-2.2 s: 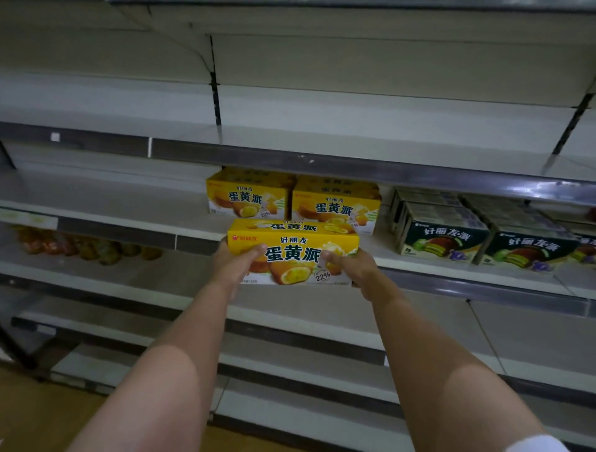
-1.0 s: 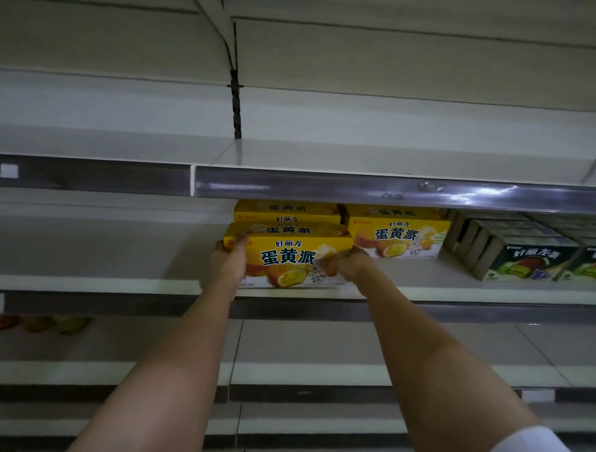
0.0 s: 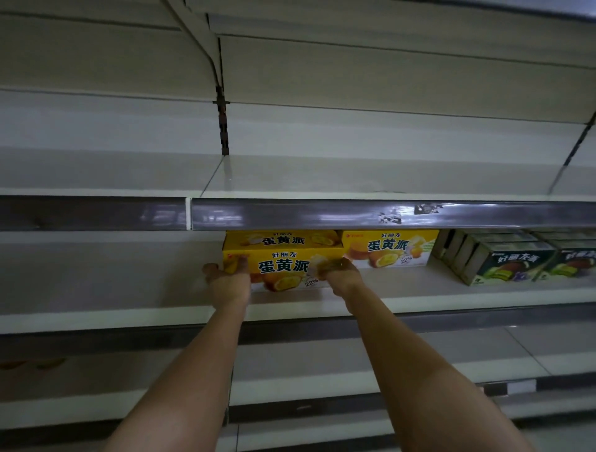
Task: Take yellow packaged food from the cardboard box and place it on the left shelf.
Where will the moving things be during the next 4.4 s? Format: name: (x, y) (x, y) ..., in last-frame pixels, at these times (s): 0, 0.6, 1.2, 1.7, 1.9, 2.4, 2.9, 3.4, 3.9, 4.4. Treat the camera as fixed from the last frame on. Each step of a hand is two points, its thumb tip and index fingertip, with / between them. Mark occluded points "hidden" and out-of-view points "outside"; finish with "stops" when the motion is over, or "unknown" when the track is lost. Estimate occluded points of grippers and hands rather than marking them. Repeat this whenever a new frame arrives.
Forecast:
left hand: (243, 256)/(220, 266) (373, 295)/(361, 291) outside outside outside outside outside outside outside outside
right hand: (320, 275)/(329, 264) (481, 345)/(490, 345) outside unknown

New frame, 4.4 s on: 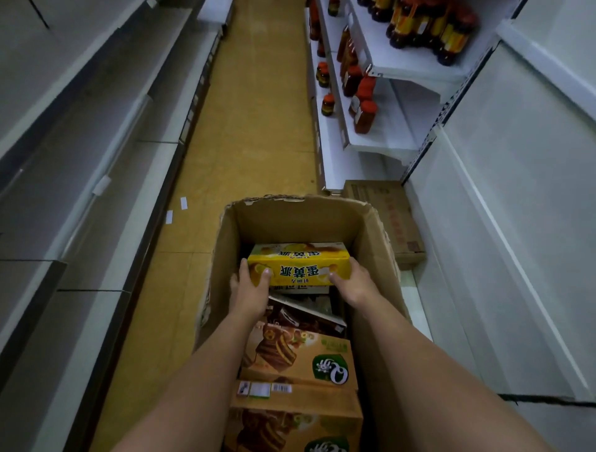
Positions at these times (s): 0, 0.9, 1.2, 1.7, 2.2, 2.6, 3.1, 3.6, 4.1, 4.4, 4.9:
yellow egg-yolk pie box: (299, 267) (300, 271) (320, 311) (309, 296) (250, 352) (100, 377) hidden hidden hidden hidden hidden
left hand: (265, 267)/(241, 255) (274, 255)/(249, 249) (287, 269)/(277, 248) (310, 250)/(269, 239) (246, 301)/(223, 280) outside unknown
right hand: (325, 267)/(347, 256) (338, 283)/(351, 277) (322, 262)/(346, 262) (341, 243)/(323, 260) (299, 244)/(303, 282) (206, 270)/(206, 310) unknown

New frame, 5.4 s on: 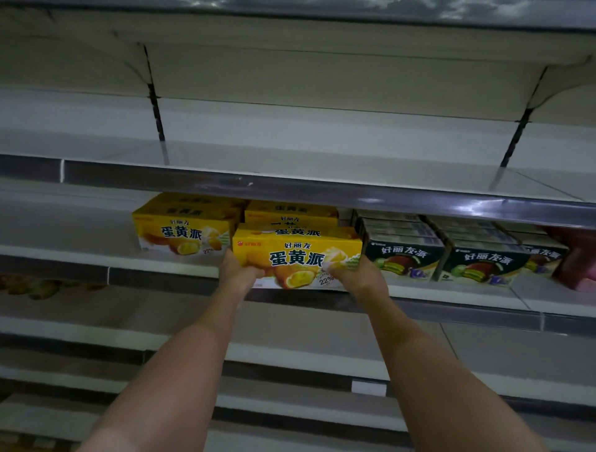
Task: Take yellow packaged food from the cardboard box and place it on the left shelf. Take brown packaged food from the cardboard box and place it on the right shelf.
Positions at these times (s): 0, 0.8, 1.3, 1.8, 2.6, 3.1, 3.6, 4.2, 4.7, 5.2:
yellow egg-yolk pie box: (297, 259) (286, 252) (285, 243) (286, 240) (283, 246) (283, 246) hidden hidden hidden hidden
left hand: (268, 273)/(249, 251) (256, 262)/(241, 253) (256, 257)/(243, 249) (267, 249)/(259, 243) (352, 297)/(354, 301) outside outside unknown
right hand: (326, 264)/(342, 262) (313, 259)/(331, 260) (312, 252)/(333, 250) (311, 249)/(323, 251) (439, 329)/(450, 341) outside unknown

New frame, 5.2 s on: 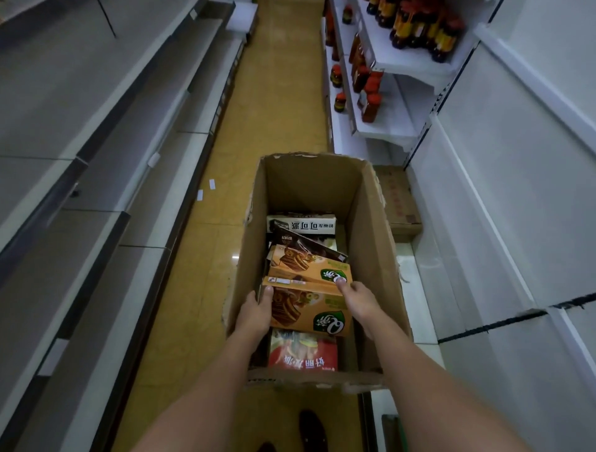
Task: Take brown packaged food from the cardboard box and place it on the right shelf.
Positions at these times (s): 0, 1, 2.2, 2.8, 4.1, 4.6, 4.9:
orange-brown Q cake box: (305, 308) (315, 308) (135, 369) outside hidden hidden hidden
left hand: (267, 283)/(252, 288) (287, 304)/(280, 293) (110, 314)/(75, 294) outside unknown
right hand: (335, 275)/(344, 283) (324, 307)/(329, 283) (141, 275)/(200, 224) (30, 320)/(73, 303) unknown

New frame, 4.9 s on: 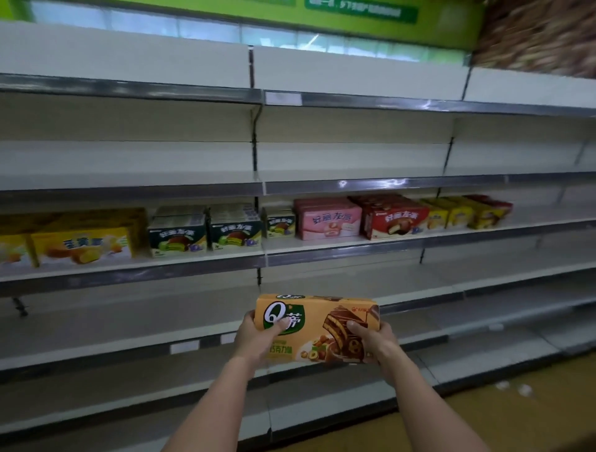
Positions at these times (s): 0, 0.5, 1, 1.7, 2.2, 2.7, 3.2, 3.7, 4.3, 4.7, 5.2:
orange-brown Q cake box: (318, 329) (415, 311) (449, 276) (484, 256) (552, 241) (580, 224) (561, 210) (548, 211) (526, 206) (517, 202) (513, 199)
left hand: (289, 319)/(273, 314) (390, 300)/(369, 291) (427, 267)/(411, 261) (467, 250)/(453, 248) (530, 235)/(510, 229) (558, 220)/(540, 213) (542, 210)/(525, 207) (533, 214)/(517, 218) (519, 212)/(501, 208) (511, 210)/(491, 203) (508, 208)/(490, 200)
right hand: (345, 324)/(366, 322) (454, 299)/(465, 309) (478, 279)/(481, 282) (510, 248)/(522, 270) (576, 239)/(595, 255) outside (582, 210)/(586, 211) (568, 210)/(567, 209) (543, 209)/(538, 207) (534, 207)/(530, 205) (527, 207)/(527, 205)

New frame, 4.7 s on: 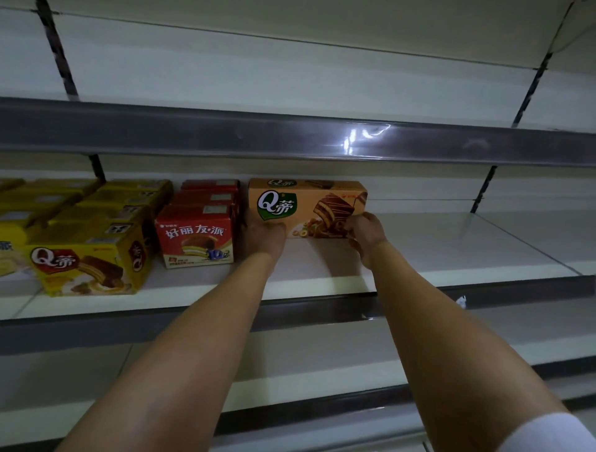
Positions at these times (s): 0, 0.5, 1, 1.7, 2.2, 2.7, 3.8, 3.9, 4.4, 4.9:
left hand: (282, 228)/(257, 206) (286, 221)/(262, 196) (281, 228)/(262, 223) (156, 426)/(124, 424) unknown
right hand: (344, 228)/(345, 220) (337, 224)/(333, 219) (342, 206)/(336, 230) (275, 275)/(263, 297) unknown

